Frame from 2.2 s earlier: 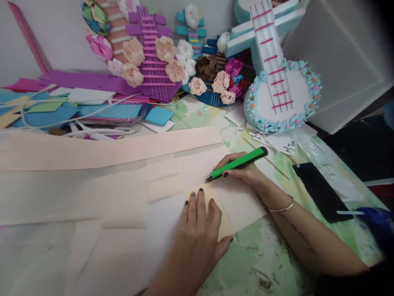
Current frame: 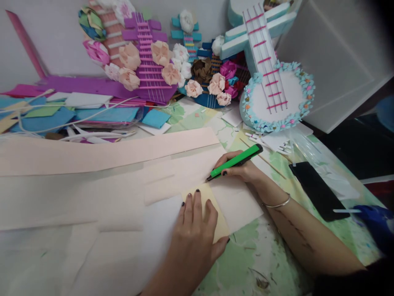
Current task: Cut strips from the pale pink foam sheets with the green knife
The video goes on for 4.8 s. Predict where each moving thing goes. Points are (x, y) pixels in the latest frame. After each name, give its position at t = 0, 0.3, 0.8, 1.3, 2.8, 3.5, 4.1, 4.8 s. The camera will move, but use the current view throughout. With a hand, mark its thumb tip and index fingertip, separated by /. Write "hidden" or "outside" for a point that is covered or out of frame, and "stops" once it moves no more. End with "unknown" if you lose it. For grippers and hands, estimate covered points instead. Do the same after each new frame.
green utility knife: (235, 161) (235, 161) (237, 160) (237, 160) (243, 155) (276, 142) (243, 172) (251, 171)
pale yellow card: (207, 220) (207, 221) (207, 220) (207, 220) (198, 229) (178, 286) outside outside
left hand: (223, 232)/(211, 205) (223, 232)/(210, 205) (223, 232)/(211, 205) (223, 232)/(211, 204) (179, 254)/(194, 242) (207, 294)/outside (211, 243)/(210, 228) (203, 224)/(210, 217)

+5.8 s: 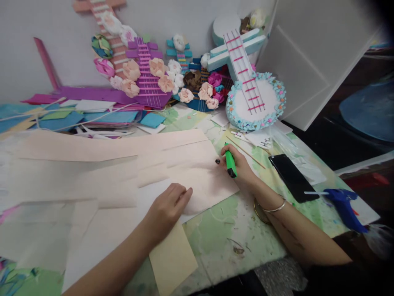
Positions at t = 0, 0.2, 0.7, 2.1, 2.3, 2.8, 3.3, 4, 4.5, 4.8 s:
green utility knife: (230, 161) (224, 164) (229, 165) (230, 171) (231, 172) (228, 170) (226, 172) (229, 171) (233, 167) (237, 168)
left hand: (187, 198)/(194, 192) (193, 205)/(199, 203) (195, 209)/(201, 205) (195, 207)/(200, 204) (196, 207)/(201, 204) (197, 206)/(202, 202) (195, 206)/(201, 205) (192, 203)/(200, 201) (189, 203)/(196, 198) (189, 202)/(196, 197)
right hand: (218, 162)/(222, 157) (216, 169)/(219, 161) (219, 162)/(222, 161) (215, 170)/(224, 165) (215, 171)/(224, 165) (214, 169)/(222, 164) (213, 170)/(220, 165) (217, 168)/(223, 165) (221, 165)/(226, 162) (221, 165)/(228, 162)

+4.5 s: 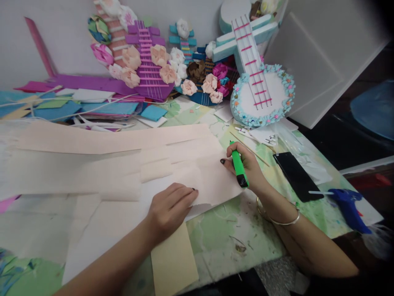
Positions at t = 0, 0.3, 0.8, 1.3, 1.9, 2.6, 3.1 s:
green utility knife: (238, 164) (242, 166) (237, 162) (232, 158) (234, 156) (242, 154) (247, 155)
left hand: (191, 200)/(200, 195) (191, 199)/(199, 194) (191, 198)/(197, 196) (184, 192)/(193, 188) (170, 165)/(175, 162) (191, 208)/(197, 205) (187, 205)/(195, 204)
right hand: (225, 161)/(231, 159) (226, 161)/(233, 158) (223, 161)/(231, 156) (220, 155)/(227, 154) (220, 153)/(224, 152) (224, 153)/(231, 150) (225, 149)/(235, 147)

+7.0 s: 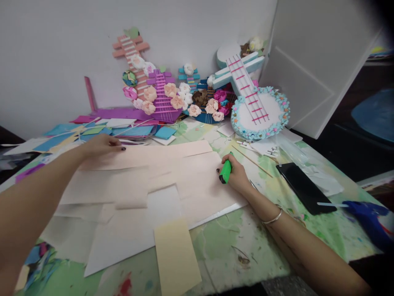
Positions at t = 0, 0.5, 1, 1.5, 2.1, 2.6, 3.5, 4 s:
large pale pink sheet: (138, 174) (126, 177) (129, 179) (135, 175) (135, 175) (136, 175) (133, 175) (132, 175)
left hand: (128, 148)/(118, 151) (134, 144)/(135, 142) (204, 214)/(203, 207) (201, 212)/(205, 201) (191, 210)/(202, 202) (190, 212)/(200, 204) (189, 209)/(197, 191) (187, 208)/(197, 192)
right hand: (219, 170)/(223, 165) (216, 173)/(221, 169) (217, 172)/(220, 170) (221, 170)/(224, 167) (220, 172)/(222, 170) (223, 177)/(217, 174) (220, 173)/(222, 171) (220, 173)/(220, 171)

